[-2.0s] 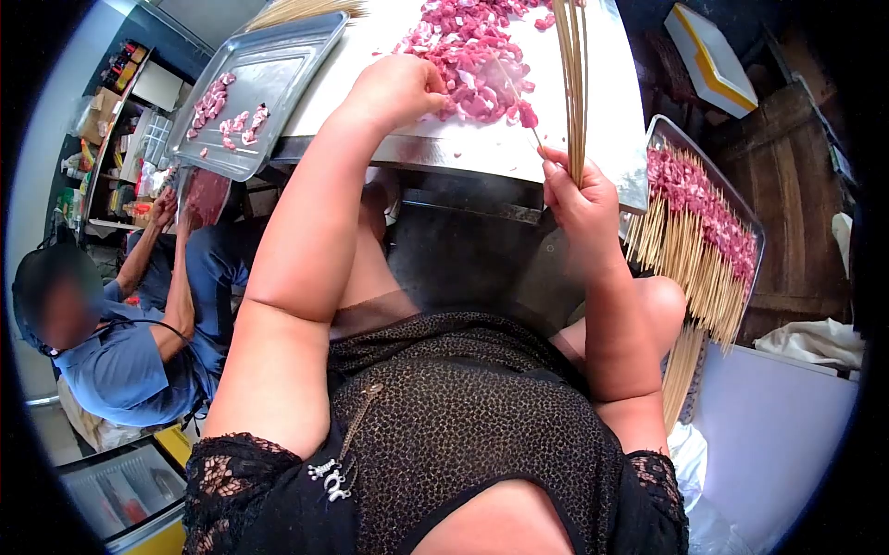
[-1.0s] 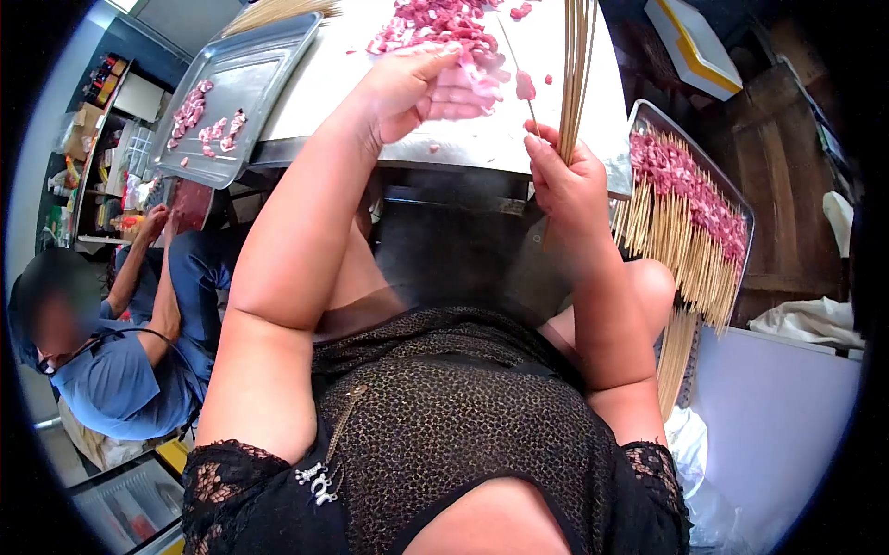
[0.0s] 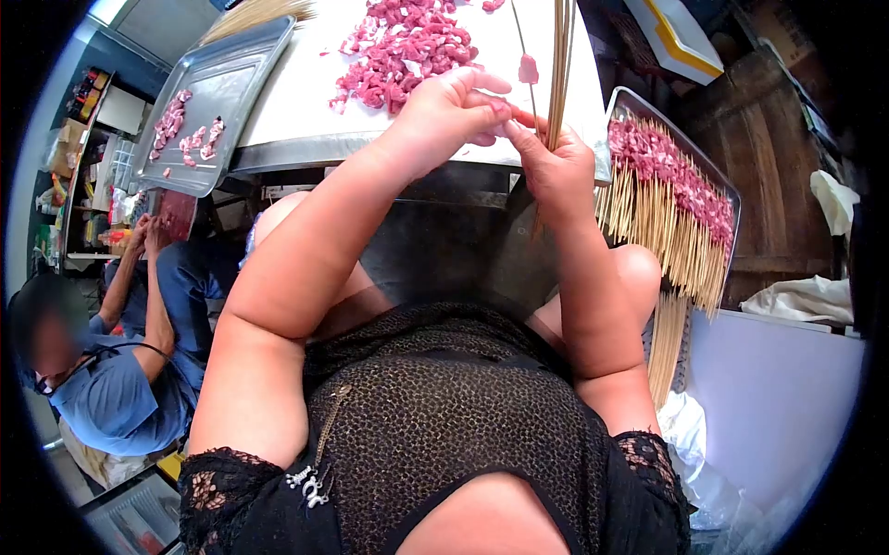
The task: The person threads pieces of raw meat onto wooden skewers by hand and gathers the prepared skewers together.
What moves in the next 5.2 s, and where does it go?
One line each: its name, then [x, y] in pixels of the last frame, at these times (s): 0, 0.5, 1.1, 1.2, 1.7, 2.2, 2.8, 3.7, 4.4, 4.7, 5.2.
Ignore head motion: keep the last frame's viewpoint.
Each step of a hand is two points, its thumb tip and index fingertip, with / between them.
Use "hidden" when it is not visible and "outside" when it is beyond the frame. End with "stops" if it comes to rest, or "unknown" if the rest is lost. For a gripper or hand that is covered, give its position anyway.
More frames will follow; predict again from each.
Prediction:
bundle of wooden skewers: [558, 86] [560, 85] [583, 89] [581, 87] [561, 65] [534, 85] [524, 77] [525, 81] [530, 81] [533, 81] [528, 69]
single wooden skewer: [528, 71] [525, 68] [543, 74] [540, 75] [512, 81] [478, 93] [476, 92] [479, 95] [479, 94] [480, 94] [471, 86]
fatty piece of raw meat: [500, 111] [506, 121] [525, 138] [523, 140] [412, 33] [404, 20] [430, 36] [433, 35] [431, 33] [441, 35] [466, 83]
left hand: [508, 103]/[506, 91] [500, 93]/[502, 79] [485, 118]/[508, 88] [510, 146]/[533, 118] [392, 17]/[442, 31] [418, 21]/[444, 21] [444, 42]/[464, 43] [433, 30]/[453, 30] [427, 31]/[451, 28] [439, 36]/[463, 34] [457, 50]/[473, 46]
right hand: [512, 125]/[510, 120] [520, 129]/[516, 130] [540, 135]/[526, 135] [538, 138]/[524, 140] [541, 135]/[529, 138] [520, 151]/[507, 143] [512, 149]/[500, 141] [516, 149]/[505, 142] [512, 147]/[501, 139] [512, 146]/[502, 137] [502, 138]/[490, 129]

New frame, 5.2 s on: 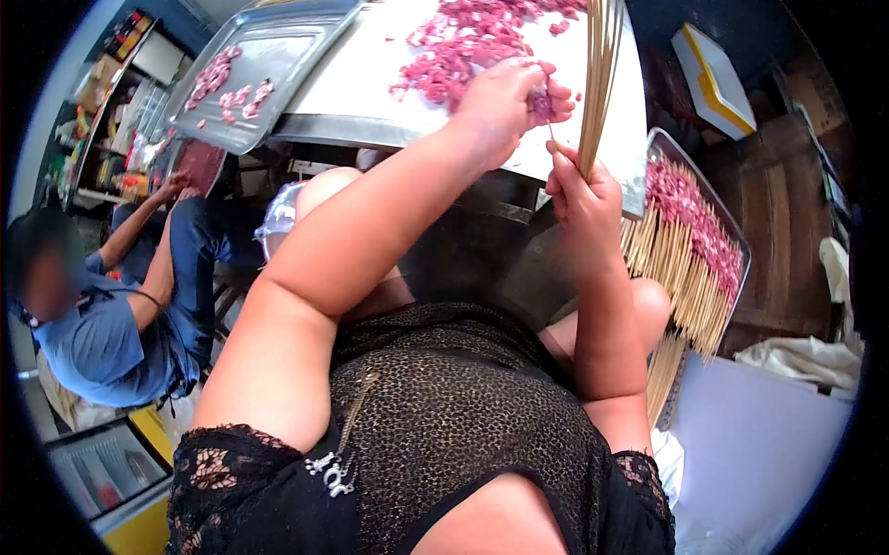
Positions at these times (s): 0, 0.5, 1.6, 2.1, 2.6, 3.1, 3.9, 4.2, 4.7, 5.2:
bundle of wooden skewers: [596, 100] [613, 117] [599, 117] [624, 122] [617, 118] [650, 125] [630, 118] [643, 120] [622, 113] [606, 112]
single wooden skewer: [542, 104] [552, 97] [543, 117] [569, 109] [562, 112] [598, 104] [581, 111] [590, 108] [570, 102] [554, 111]
fatty piece of raw meat: [538, 100] hidden hidden [565, 92] [557, 94] [596, 86] [576, 92] [587, 91] [566, 84] hidden
piece of raw red meat: hidden hidden hidden hidden hidden hidden hidden [484, 29] [478, 35] [472, 42]
left hand: [536, 67]/[550, 67] [572, 82]/[578, 93] [460, 20]/[475, 26] [495, 110]/[490, 96] [485, 43]/[499, 39] [508, 72]/[509, 62] [514, 23]/[537, 40] [480, 43]/[485, 38] [455, 84]/[465, 78] [464, 39]/[473, 47]
right hand: [561, 159]/[549, 147] [570, 168]/[563, 155] [570, 174]/[558, 162] [589, 172]/[576, 158] [584, 172]/[572, 159] [608, 166]/[599, 151] [599, 172]/[586, 158] [603, 173]/[591, 157] [587, 164]/[575, 149] [576, 170]/[564, 156]

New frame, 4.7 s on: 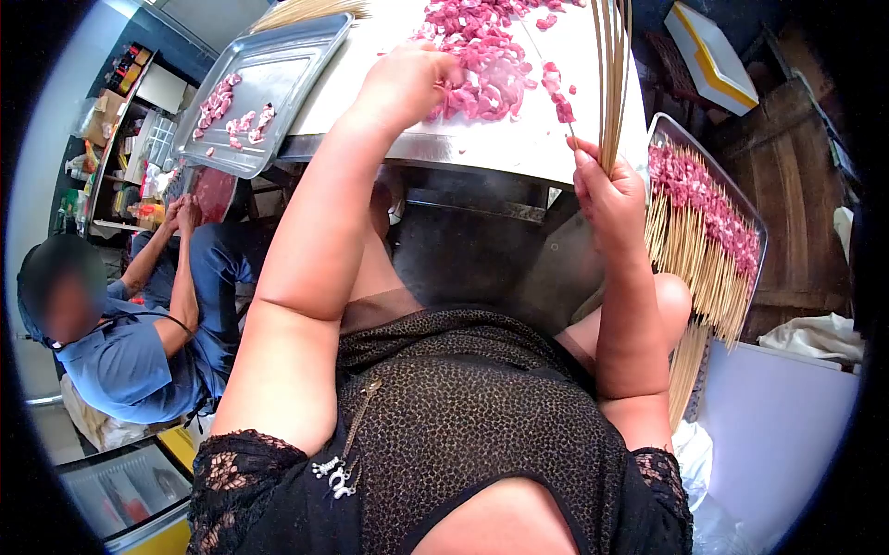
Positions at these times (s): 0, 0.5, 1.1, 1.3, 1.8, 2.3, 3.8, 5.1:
bundle of wooden skewers: [611, 100] [595, 102] [565, 104] [564, 106] [565, 105] [568, 108] [580, 102] [625, 116]
single wooden skewer: [558, 96] [542, 107] [516, 113] [517, 115] [519, 112] [522, 114] [518, 97] [562, 95]
piece of raw red meat: [459, 41] [454, 48] [460, 30] [457, 28] [473, 39] [470, 29] [494, 48] [550, 74]
left hand: [445, 92]/[454, 85] [446, 46]/[457, 53] [464, 29]/[486, 36] [463, 28]/[483, 34] [478, 36]/[500, 39] [468, 30]/[487, 30] [487, 35]/[508, 39] [411, 106]/[409, 100]
right hand: [582, 156]/[569, 142] [572, 163]/[558, 150] [554, 173]/[543, 163] [556, 171]/[544, 162] [553, 170]/[542, 159] [560, 172]/[550, 163] [560, 163]/[549, 152] [589, 174]/[580, 163]

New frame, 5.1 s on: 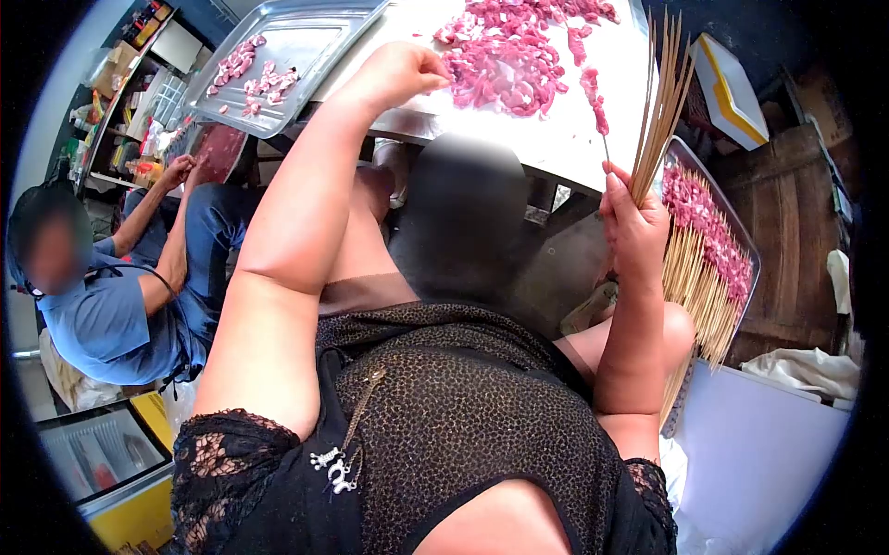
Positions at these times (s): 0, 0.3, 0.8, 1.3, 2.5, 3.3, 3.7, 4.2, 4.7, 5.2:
bundle of wooden skewers: [654, 132] [642, 124] [590, 121] [593, 118] [621, 119] [625, 130] [676, 126] [609, 142] [598, 141] [603, 137]
single wooden skewer: [594, 103] [581, 102] [531, 112] [535, 112] [551, 103] [562, 105] [633, 124] stops
single wooden skewer: hidden hidden hidden hidden hidden hidden hidden hidden [566, 109] [545, 98]
piece of raw red meat: hidden hidden [451, 26] [471, 15] [520, 27] [552, 58] [629, 97] stops
piece of raw red meat: hidden hidden hidden hidden hidden hidden hidden [546, 102] [530, 28] [509, 19]
left hand: [446, 89]/[443, 83] [453, 92]/[453, 88] [457, 20]/[475, 23] [470, 11]/[489, 18] [529, 32]/[551, 36] [553, 32]/[574, 49] [519, 22]/[523, 30] [538, 113]/[524, 112] [520, 40]/[535, 40] [497, 16]/[517, 22]
right hand: [614, 179]/[605, 168] [603, 176]/[596, 163] [567, 182]/[558, 169] [571, 180]/[562, 169] [582, 171]/[569, 162] [588, 176]/[574, 168] [675, 185]/[675, 183] [592, 182]/[568, 192] [580, 183]/[560, 181] [573, 182]/[567, 162]

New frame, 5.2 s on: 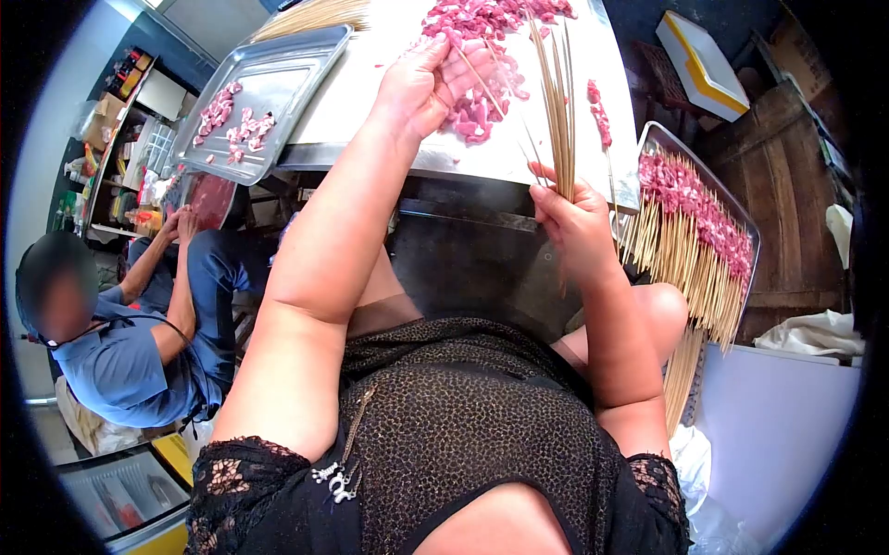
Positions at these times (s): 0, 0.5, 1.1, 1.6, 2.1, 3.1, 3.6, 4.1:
bundle of wooden skewers: [563, 139] [562, 136] [566, 133] [559, 141] [550, 149] [551, 142] [508, 146] [511, 150]
single wooden skewer: [499, 111] [494, 107] [509, 117] [493, 125] [489, 137] [489, 130] [444, 134] [450, 136]
piece of raw red meat: [453, 39] [448, 38] [467, 64] [437, 45] [444, 66] [498, 150] [458, 154] [465, 157]
left hand: [441, 39]/[462, 40] [436, 38]/[455, 41] [469, 61]/[490, 64] [443, 49]/[461, 46] [439, 61]/[456, 61] [388, 113]/[389, 108] [372, 63]/[393, 60] [365, 63]/[376, 62]
right hand: [537, 190]/[531, 170] [536, 188]/[528, 171] [540, 187]/[537, 171] [527, 197]/[523, 183] [526, 199]/[526, 195] [517, 192]/[512, 184] [484, 195]/[477, 186] [491, 197]/[485, 190]

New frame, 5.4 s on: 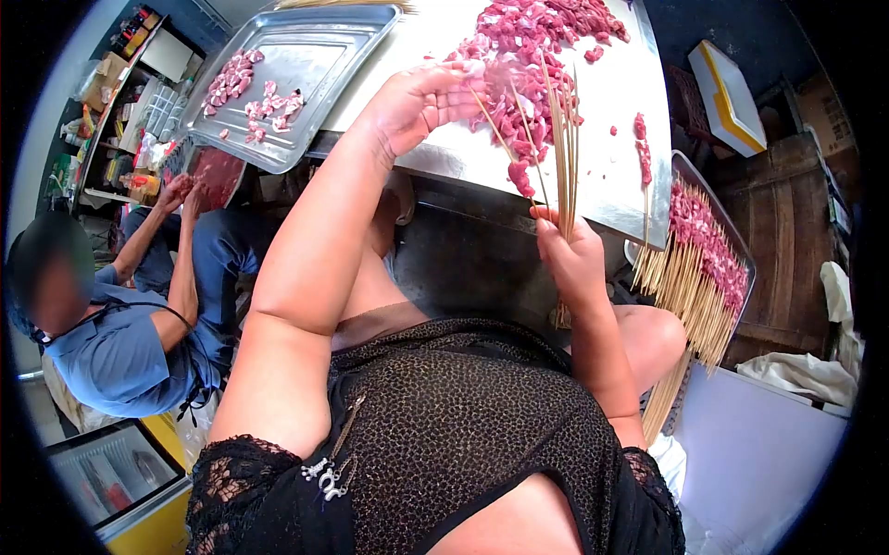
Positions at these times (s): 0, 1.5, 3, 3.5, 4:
bundle of wooden skewers: [567, 180] [566, 176] [617, 188] [612, 188] [623, 185]
single wooden skewer: [508, 154] [509, 156] [565, 160] [561, 157] [572, 157]
piece of raw red meat: [520, 178] [518, 176] [569, 174] [565, 176] [576, 174]
piece of raw red meat: [465, 69] [464, 86] hidden [446, 122] [409, 119]
left hand: [459, 75]/[472, 70] [472, 83]/[496, 86] [474, 127]/[471, 132] [432, 125]/[442, 104] [509, 140]/[499, 128]
right hand: [542, 223]/[533, 212] [537, 220]/[530, 211] [582, 221]/[574, 211] [579, 222]/[571, 211] [587, 222]/[580, 210]

